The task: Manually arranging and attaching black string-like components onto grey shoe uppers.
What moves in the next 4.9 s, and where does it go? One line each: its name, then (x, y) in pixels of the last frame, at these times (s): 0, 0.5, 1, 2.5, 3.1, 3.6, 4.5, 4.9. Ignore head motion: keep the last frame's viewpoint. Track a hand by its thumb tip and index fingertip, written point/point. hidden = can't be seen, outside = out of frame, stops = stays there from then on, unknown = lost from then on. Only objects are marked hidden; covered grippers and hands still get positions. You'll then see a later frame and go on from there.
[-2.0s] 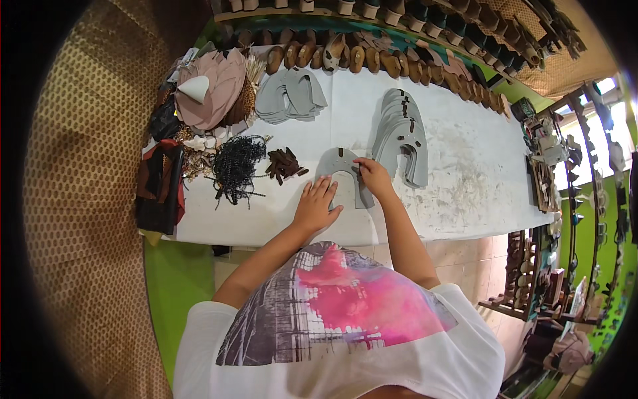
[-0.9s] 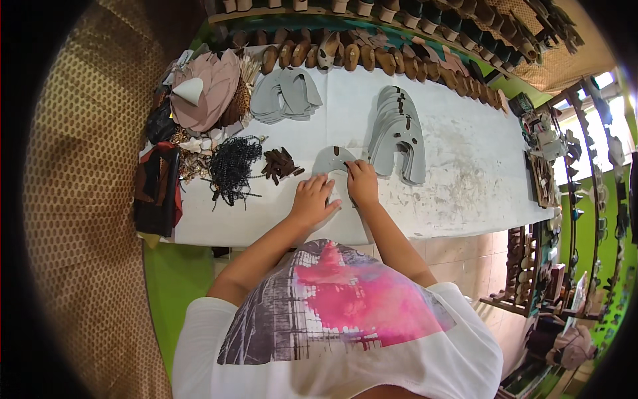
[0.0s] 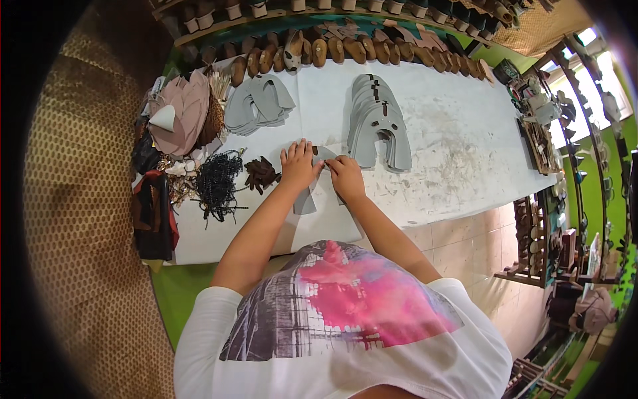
left hand: (320, 164)/(310, 143) (317, 165)/(307, 156) (319, 165)/(307, 154) (309, 151)/(309, 151) (324, 159)/(314, 151) (318, 164)/(314, 146) (309, 219)/(306, 198) (288, 200)/(288, 192)
right hand: (332, 168)/(329, 163) (331, 168)/(329, 163) (330, 170)/(326, 164) (333, 169)/(330, 165) (332, 170)/(329, 165) (330, 167)/(331, 162) (296, 175)/(295, 169) (298, 181)/(300, 179)

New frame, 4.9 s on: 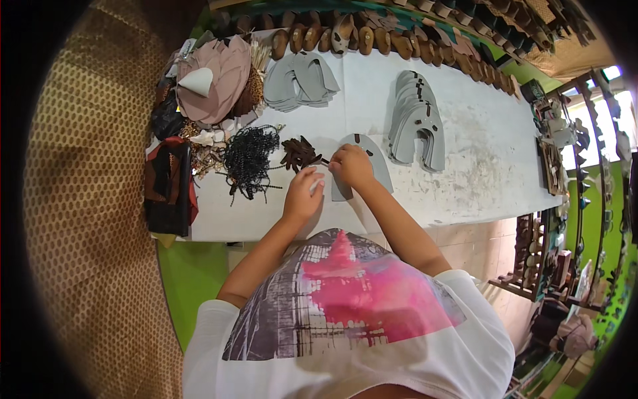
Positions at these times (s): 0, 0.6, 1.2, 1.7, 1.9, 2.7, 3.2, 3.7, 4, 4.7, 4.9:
grey U-shaped shoe upper: (365, 153) (365, 153) (354, 150) (351, 154) (354, 155) (356, 159) (355, 159) (356, 158) (357, 158) (359, 155) (358, 152)
short dark brown strip: (369, 153) (369, 153) hidden hidden hidden (356, 163) (358, 166) (360, 166) (361, 165) (369, 159) (369, 157)
short dark brown strip: (326, 162) (352, 158) (347, 154) (348, 154) hidden hidden hidden hidden hidden hidden hidden
left hand: (324, 184)/(324, 175) (348, 159)/(343, 157) (345, 157)/(342, 153) (344, 160)/(344, 156) (343, 162)/(345, 157) (345, 176)/(346, 156) (350, 181)/(346, 155) unknown
right hand: (333, 165)/(336, 164) (366, 165)/(368, 164) (362, 146)/(365, 134) (353, 156)/(358, 148) (353, 158)/(360, 152) (352, 138)/(357, 151) (354, 153)/(353, 152) (355, 150)/(359, 152) (358, 149)/(362, 149) (351, 156)/(363, 155) (356, 145)/(368, 138)

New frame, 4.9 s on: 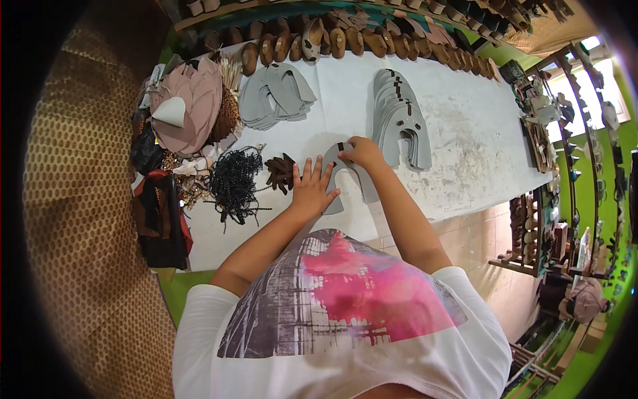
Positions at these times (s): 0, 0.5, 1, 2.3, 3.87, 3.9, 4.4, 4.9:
grey U-shaped shoe upper: (342, 161) (343, 159) (338, 157) (335, 154) (334, 157) (335, 158) (397, 129) (400, 124)
short dark brown strip: (354, 164) (354, 161) (347, 157) (346, 156) (344, 154) (344, 154) (402, 129) (410, 127)
short dark brown strip: hidden (333, 163) hidden hidden (326, 161) (326, 162) (387, 129) (397, 123)
left hand: (337, 189)/(330, 162) (322, 162)/(318, 158) (335, 186)/(330, 161) (334, 182)/(326, 160) (320, 187)/(312, 188) (319, 186)/(311, 188) (368, 145)/(361, 147) (381, 159)/(384, 136)
right hand: (339, 153)/(350, 144) (361, 162)/(364, 151) (348, 174)/(353, 159) (347, 171)/(351, 155) (356, 170)/(362, 160) (355, 169)/(360, 160) (416, 138)/(412, 137) (398, 139)/(406, 124)

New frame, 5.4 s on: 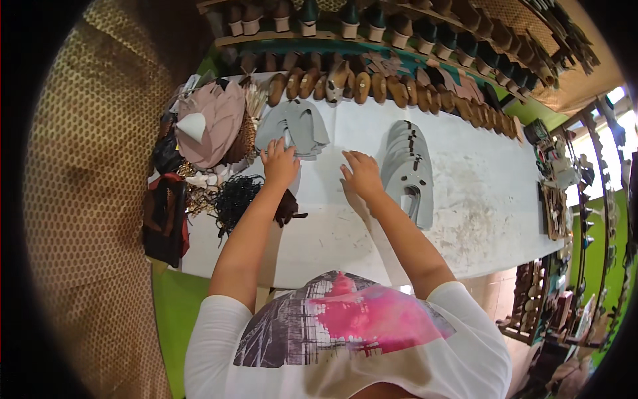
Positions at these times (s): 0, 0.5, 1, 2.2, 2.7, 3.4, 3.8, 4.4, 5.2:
grey U-shaped shoe upper: (304, 114) (302, 117) (321, 155) (338, 226) (338, 226) (338, 226) (338, 226) (339, 222) (343, 227)
short dark brown strip: hidden hidden hidden (299, 213) (288, 205) (337, 226) (348, 215) stops
left hand: (299, 162)/(294, 149) (303, 154)/(300, 151) (302, 178)/(301, 175) (331, 246)/(326, 222) (321, 257)/(320, 241) (335, 227)/(332, 224) (335, 217)/(330, 197) (335, 216)/(332, 197) (345, 213)/(338, 206)
right hand: (344, 167)/(347, 150) (329, 146)/(327, 141) (361, 174)/(355, 170) (309, 217)/(305, 203) (290, 206)/(290, 202) (343, 229)/(343, 226) (351, 217)/(353, 216) (352, 219)/(351, 215) (346, 226)/(348, 220)

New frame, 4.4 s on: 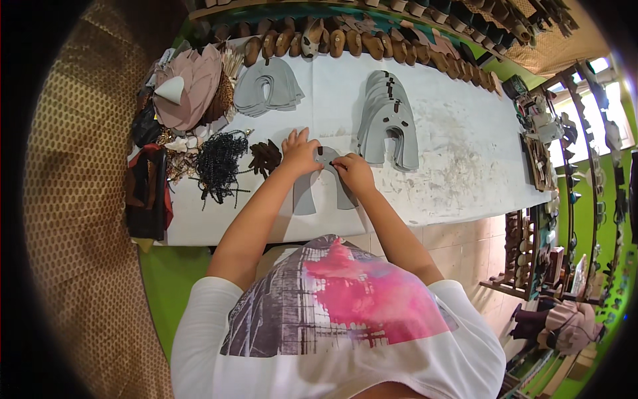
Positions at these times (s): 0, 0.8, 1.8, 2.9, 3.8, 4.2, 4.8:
grey U-shaped shoe upper: (325, 161) (329, 165) (335, 168) (335, 168) (333, 169) stops
left hand: (320, 167)/(315, 148) (329, 163)/(322, 157) (332, 167)/(330, 164) (324, 164)/(321, 162) stops
right hand: (337, 167)/(336, 164) (332, 174)/(333, 168) (345, 179)/(345, 174) (344, 178)/(343, 173) (342, 178)/(339, 172) stops

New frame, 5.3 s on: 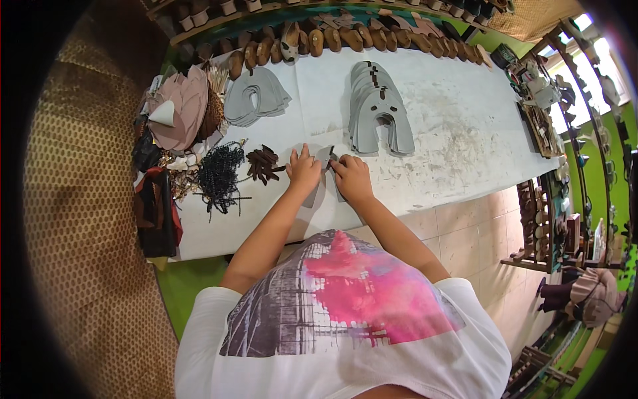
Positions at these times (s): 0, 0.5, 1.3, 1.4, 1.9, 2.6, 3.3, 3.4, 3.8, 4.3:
left hand: (320, 162)/(314, 163) (305, 166)/(289, 166) (312, 178)/(299, 161) (318, 175)/(306, 155) (311, 158)/(305, 156) (319, 161)/(317, 154) (312, 159)/(310, 158) (312, 158)/(310, 156) (328, 156)/(317, 161) (315, 158)/(304, 144)

